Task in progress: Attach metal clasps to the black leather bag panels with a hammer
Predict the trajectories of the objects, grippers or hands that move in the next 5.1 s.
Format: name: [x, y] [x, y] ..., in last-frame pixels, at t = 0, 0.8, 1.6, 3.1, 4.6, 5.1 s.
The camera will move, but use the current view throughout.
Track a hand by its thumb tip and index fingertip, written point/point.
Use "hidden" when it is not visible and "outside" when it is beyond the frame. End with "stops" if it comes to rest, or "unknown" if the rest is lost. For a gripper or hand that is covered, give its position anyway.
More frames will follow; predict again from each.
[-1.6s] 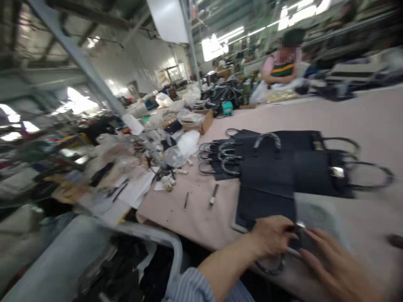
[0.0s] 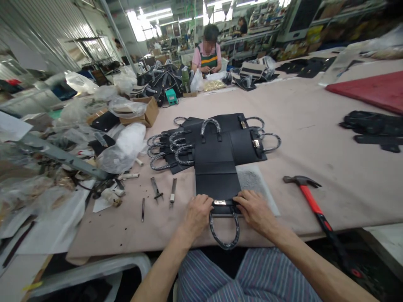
flat pronged metal punch: [173, 191] [173, 191] [173, 191] [173, 188] [208, 199] [211, 198]
left hand: [210, 206]/[212, 206] [202, 206]/[210, 210] [206, 216]/[217, 212] [177, 195]/[170, 197] [218, 202]/[215, 200] [220, 202]/[218, 199]
right hand: [239, 203]/[233, 201] [241, 206]/[235, 210] [247, 212]/[239, 202] [247, 211]/[240, 200] stops

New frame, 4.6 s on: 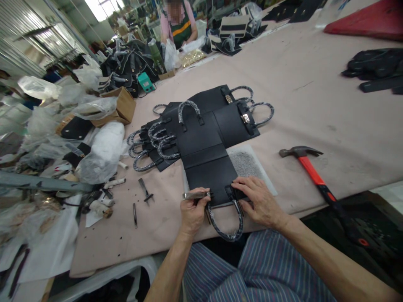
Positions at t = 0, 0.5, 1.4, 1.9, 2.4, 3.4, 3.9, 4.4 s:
red-handled claw hammer: [317, 180] [317, 180] [310, 174] [299, 160] [307, 171] [313, 180] stops
flat pronged metal punch: [196, 195] [199, 194] [209, 191] [209, 188] [210, 190] [209, 191] [192, 187] [202, 190]
left hand: [208, 196]/[205, 194] [209, 195]/[208, 193] [213, 196]/[215, 194] [213, 196]/[215, 195] [213, 196]/[216, 193] [212, 195]/[214, 192] [202, 190]/[203, 187] [212, 194]/[214, 190]
right hand: [242, 199]/[232, 188] [242, 200]/[231, 187] [309, 180]/[317, 181] [283, 186]/[285, 191] unknown

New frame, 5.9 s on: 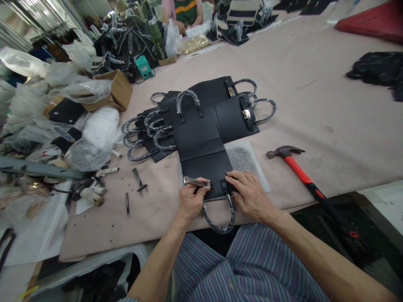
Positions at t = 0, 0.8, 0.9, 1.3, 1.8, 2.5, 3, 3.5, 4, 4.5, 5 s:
red-handled claw hammer: [305, 178] [305, 178] [305, 178] [305, 178] [301, 182] [328, 125] [277, 174] [289, 177] stops
flat pronged metal punch: [196, 182] [203, 180] [203, 181] [204, 177] [210, 176] [212, 174] [213, 175] [208, 176] [174, 171] [159, 181] [170, 183]
thin metal hole punch: [127, 205] [127, 205] [127, 205] [127, 205] [127, 205] [127, 205] [127, 205] [127, 205] [127, 205] [127, 205] [137, 200]
left hand: [207, 186]/[209, 184] [210, 186]/[213, 183] [210, 186]/[214, 184] [211, 186]/[214, 184] [212, 188]/[215, 185] [212, 188]/[215, 186] [212, 188]/[215, 186] [214, 187]/[216, 184] [184, 173]/[183, 171] [166, 183]/[167, 186] [136, 192]/[138, 192]
right hand: [235, 191]/[225, 180] [235, 191]/[226, 180] [236, 191]/[225, 180] [244, 189]/[233, 177] [296, 189]/[303, 192] [323, 177]/[321, 184] [281, 187]/[294, 198] [241, 184]/[235, 172] [226, 190]/[219, 180] [226, 190]/[219, 180] [224, 193]/[219, 182]

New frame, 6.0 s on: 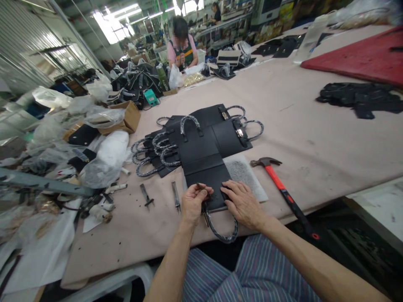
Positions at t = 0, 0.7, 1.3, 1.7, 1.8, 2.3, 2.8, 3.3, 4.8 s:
red-handled claw hammer: [281, 187] [281, 187] [281, 187] [281, 187] [281, 187] [280, 186] [271, 166] [318, 163] [287, 188]
thin metal hole punch: [203, 189] [205, 190] [206, 190] [208, 191] [208, 192] [212, 194] [212, 192] [213, 193] [188, 186]
left hand: [207, 189]/[204, 187] [209, 191]/[208, 191] [210, 190]/[208, 192] [211, 191]/[212, 193] [211, 192]/[213, 194] [213, 196]/[217, 197] [213, 196]/[217, 197] [214, 196]/[217, 199] [189, 181]/[192, 186]
right hand: [228, 200]/[220, 190] [228, 200]/[221, 190] [228, 200]/[221, 189] [228, 200]/[221, 190] [228, 200]/[221, 190] [283, 192]/[285, 193] [266, 184]/[271, 194] [279, 196]/[272, 203] [236, 200]/[229, 189]

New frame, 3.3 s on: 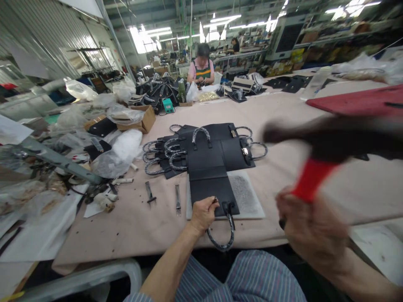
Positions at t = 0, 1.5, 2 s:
red-handled claw hammer: [310, 183] [284, 210] [284, 210]
thin metal hole punch: [215, 200] [195, 189] hidden
left hand: [216, 203]/[218, 206] [196, 185]/[197, 190] [175, 197]/[175, 195]
right hand: [277, 205]/[270, 212] [236, 211]/[230, 199] [235, 211]/[229, 200]

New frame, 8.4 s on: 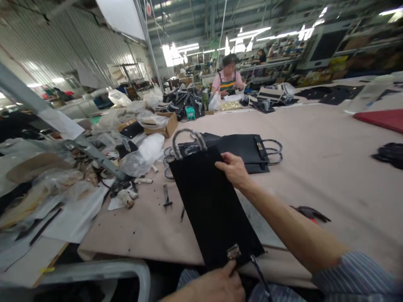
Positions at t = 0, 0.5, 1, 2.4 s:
black leather bag panel with handles: [213, 208] [225, 198] [235, 190] [239, 192]

